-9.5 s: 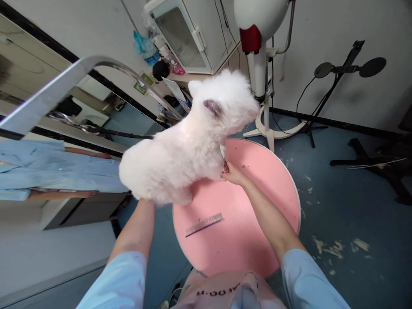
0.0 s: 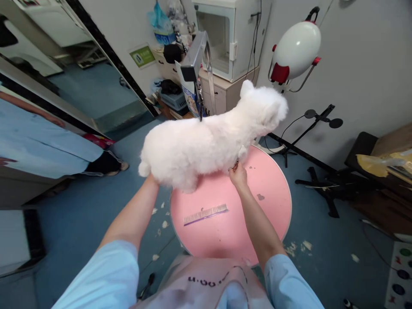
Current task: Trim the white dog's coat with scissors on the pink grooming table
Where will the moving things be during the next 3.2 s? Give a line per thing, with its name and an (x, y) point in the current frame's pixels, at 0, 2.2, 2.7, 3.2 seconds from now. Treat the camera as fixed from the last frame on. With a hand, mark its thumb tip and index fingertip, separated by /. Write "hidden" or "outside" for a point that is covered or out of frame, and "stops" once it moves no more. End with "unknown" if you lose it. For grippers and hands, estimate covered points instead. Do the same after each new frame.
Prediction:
metal grooming scissors: (236, 164) (230, 162) (235, 152) (219, 207)
right hand: (229, 167)/(233, 161) (224, 165)/(227, 161) (224, 165)/(228, 161) (222, 223)/(224, 212)

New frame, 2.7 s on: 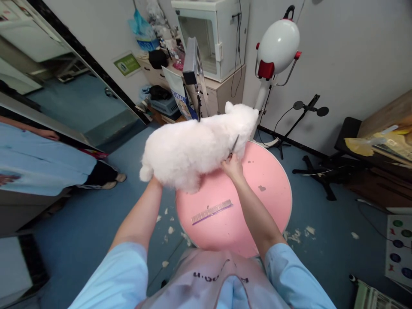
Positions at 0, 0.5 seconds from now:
metal grooming scissors: (233, 149) (223, 203)
right hand: (224, 162)/(227, 158) (228, 217)/(229, 207)

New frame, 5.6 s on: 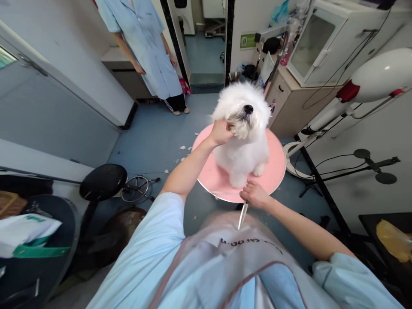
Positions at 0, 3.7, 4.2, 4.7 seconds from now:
metal grooming scissors: (243, 214) (196, 199) (192, 204) (237, 210)
metal comb with purple spine: hidden (180, 141) (163, 146) (212, 165)
right hand: (244, 190)/(245, 194) (212, 183)/(211, 172) (210, 185)/(207, 177) (246, 189)/(243, 185)

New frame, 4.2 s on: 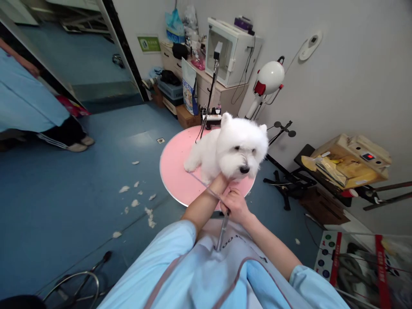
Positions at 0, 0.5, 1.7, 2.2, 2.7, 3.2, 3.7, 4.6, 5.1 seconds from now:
metal grooming scissors: (223, 229) (261, 201) hidden (253, 194) (233, 200) (231, 185) (214, 167) (221, 172) (225, 171)
metal comb with purple spine: (207, 188) (247, 177) hidden (249, 188) (235, 197) (255, 196) stops
fluffy white dog: hidden (225, 146) hidden (230, 151) (231, 151) (233, 151) (247, 149) stops
right hand: (227, 200)/(218, 195) (257, 182)/(251, 181) unknown

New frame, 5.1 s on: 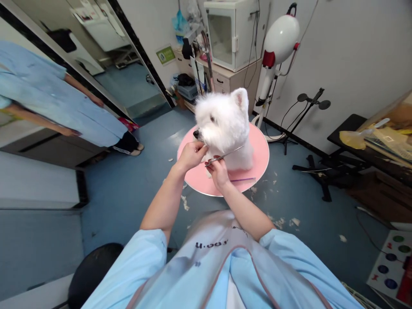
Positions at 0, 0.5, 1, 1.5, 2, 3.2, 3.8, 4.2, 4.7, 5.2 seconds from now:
metal grooming scissors: (219, 158) (221, 159) (223, 155) (226, 152) (226, 156) hidden (219, 152) (219, 152) (220, 155) (224, 153)
left hand: (207, 147)/(200, 155) (208, 147)/(203, 155) stops
right hand: (209, 161)/(214, 158) (212, 161)/(217, 156) (212, 161)/(218, 155) (216, 158)/(222, 153) (216, 160)/(222, 155) unknown

